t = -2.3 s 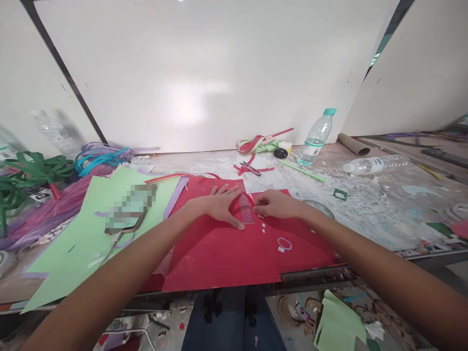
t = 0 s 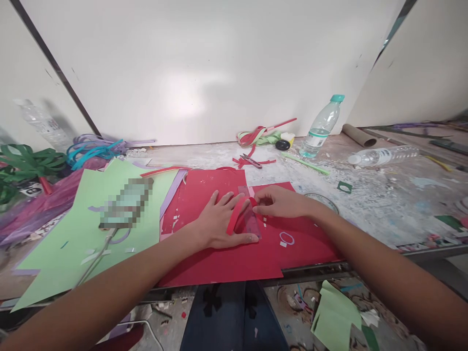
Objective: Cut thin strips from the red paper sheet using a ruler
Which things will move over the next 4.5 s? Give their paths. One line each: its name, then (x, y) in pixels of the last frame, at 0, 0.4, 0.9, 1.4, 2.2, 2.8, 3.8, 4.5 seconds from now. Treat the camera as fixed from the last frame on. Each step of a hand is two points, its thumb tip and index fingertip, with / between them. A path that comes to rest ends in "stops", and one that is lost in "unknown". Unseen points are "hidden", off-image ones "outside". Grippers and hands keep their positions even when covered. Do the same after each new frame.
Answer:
clear plastic ruler: (249, 215) (250, 216) (244, 228) (254, 226) (253, 227) (255, 228) (251, 227) (236, 229)
thin red paper strip: (238, 210) (239, 207) (241, 207) (250, 215) (261, 221) (293, 221) (308, 245) (244, 199)
left hand: (260, 242)/(252, 202) (257, 245)/(254, 206) (246, 236)/(245, 218) (251, 232)/(248, 230) (249, 233)/(253, 231) stops
right hand: (257, 210)/(265, 214) (259, 210)/(264, 212) (259, 208)/(265, 211) (259, 208)/(267, 213) (263, 212)/(259, 219) (270, 221)/(265, 224) (286, 213)/(270, 223) (257, 212)/(270, 218)

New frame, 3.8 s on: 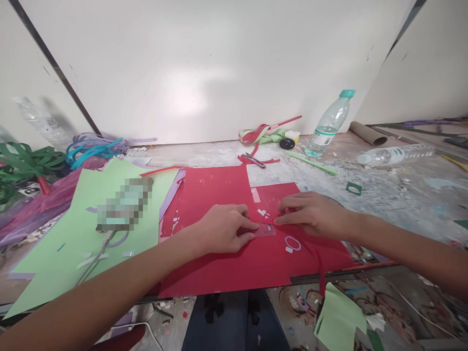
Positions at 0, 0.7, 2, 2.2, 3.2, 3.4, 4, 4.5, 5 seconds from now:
clear plastic ruler: (254, 231) (239, 232) stops
thin red paper strip: (316, 252) (248, 202) (219, 176) (219, 176) (220, 189) (214, 193) (240, 173) (247, 172) (248, 170)
right hand: (292, 216)/(275, 227) (261, 216)/(276, 223) (244, 162)/(241, 155) (240, 157)/(242, 160) (222, 165)/(235, 176) (228, 162)/(235, 162) (254, 137)/(263, 155) (262, 132)/(270, 153) (264, 133)/(273, 156)

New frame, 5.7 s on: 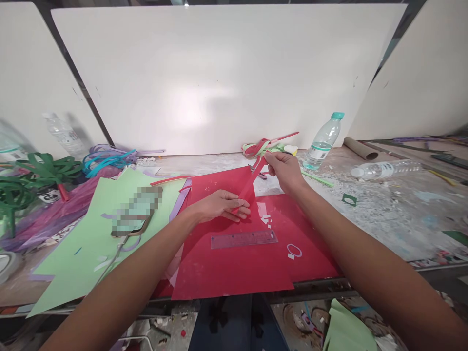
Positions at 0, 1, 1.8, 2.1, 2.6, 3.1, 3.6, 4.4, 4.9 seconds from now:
clear plastic ruler: (244, 239) (244, 239) (244, 239) (244, 239) (244, 239) (240, 247) (245, 223) (246, 232) (243, 265)
large red paper sheet: (227, 234) (227, 234) (227, 234) (227, 234) (227, 234) (230, 250) (232, 252) (232, 264) (231, 269)
thin red paper strip: (252, 177) (259, 167) (256, 166) (256, 166) (258, 169) (251, 173) stops
left hand: (247, 201)/(248, 208) (252, 176)/(256, 173) (251, 179)/(253, 179) (251, 179)/(253, 180) (251, 178)/(255, 172) (227, 226)/(233, 206) (215, 327)/(238, 256) (220, 341)/(256, 336) unknown
right hand: (265, 154)/(269, 165) (266, 163)/(268, 164) (259, 177)/(266, 177) (265, 172)/(274, 173) (262, 174)/(267, 174) (265, 237)/(272, 237) (270, 231)/(279, 231) (264, 239)/(254, 233) (263, 214)/(258, 209)

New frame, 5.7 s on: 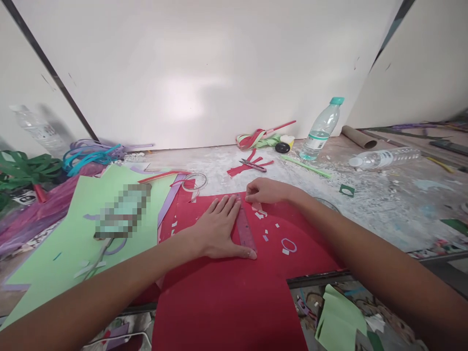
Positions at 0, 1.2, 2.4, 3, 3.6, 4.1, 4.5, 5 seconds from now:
left hand: (257, 257)/(241, 201) (255, 246)/(244, 196) unknown
right hand: (251, 201)/(254, 205) (250, 193)/(252, 198) (249, 192)/(251, 196) (248, 190)/(254, 196) (248, 193)/(250, 196) (250, 192)/(251, 196) (248, 193)/(250, 197) (245, 192)/(247, 197)

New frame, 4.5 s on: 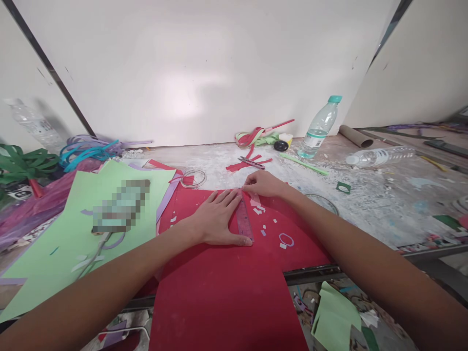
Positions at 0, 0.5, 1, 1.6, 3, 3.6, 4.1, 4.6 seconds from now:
clear plastic ruler: (244, 217) (244, 217) (243, 218) (243, 219) (242, 214) (240, 208) (236, 199) (238, 211)
large red paper sheet: (219, 268) (220, 269) (219, 269) (219, 269) (221, 271) (219, 259) (211, 229) (210, 225)
thin red paper strip: hidden (240, 190) (239, 194) (239, 196) (234, 234) (234, 218) (230, 199) (228, 194)
right hand: (247, 189)/(249, 193) (244, 188)/(246, 193) (247, 198)/(253, 203) (252, 207)/(259, 212) (259, 232)/(266, 236) (252, 219)/(258, 223) (242, 198)/(252, 202) (242, 198)/(253, 202)

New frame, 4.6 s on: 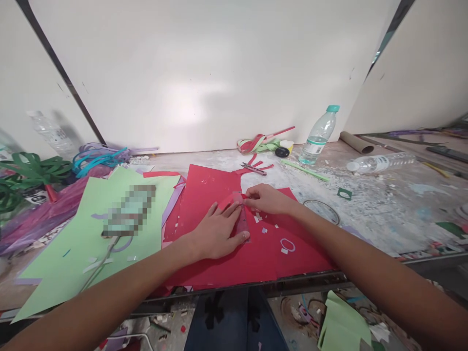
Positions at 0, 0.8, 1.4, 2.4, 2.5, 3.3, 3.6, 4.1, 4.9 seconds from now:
clear plastic ruler: (241, 216) (241, 217) (242, 219) (247, 232) (249, 231) (252, 230) (253, 230) (246, 231) (250, 229)
thin red paper strip: (231, 200) (228, 203) (239, 232) (240, 227) (240, 227) (243, 230) (242, 230) (251, 231) (270, 229)
left hand: (253, 234)/(246, 204) (252, 237)/(243, 206) (253, 238)/(246, 208) (250, 244)/(242, 216) (251, 240)/(239, 219) (246, 233)/(248, 233) stops
right hand: (244, 203)/(255, 207) (249, 215)/(256, 221) (254, 218)/(258, 227) (255, 216)/(257, 221) (256, 215)/(258, 221) (255, 216)/(254, 221) (254, 216)/(254, 221) (257, 218)/(253, 222) (266, 218)/(253, 225)

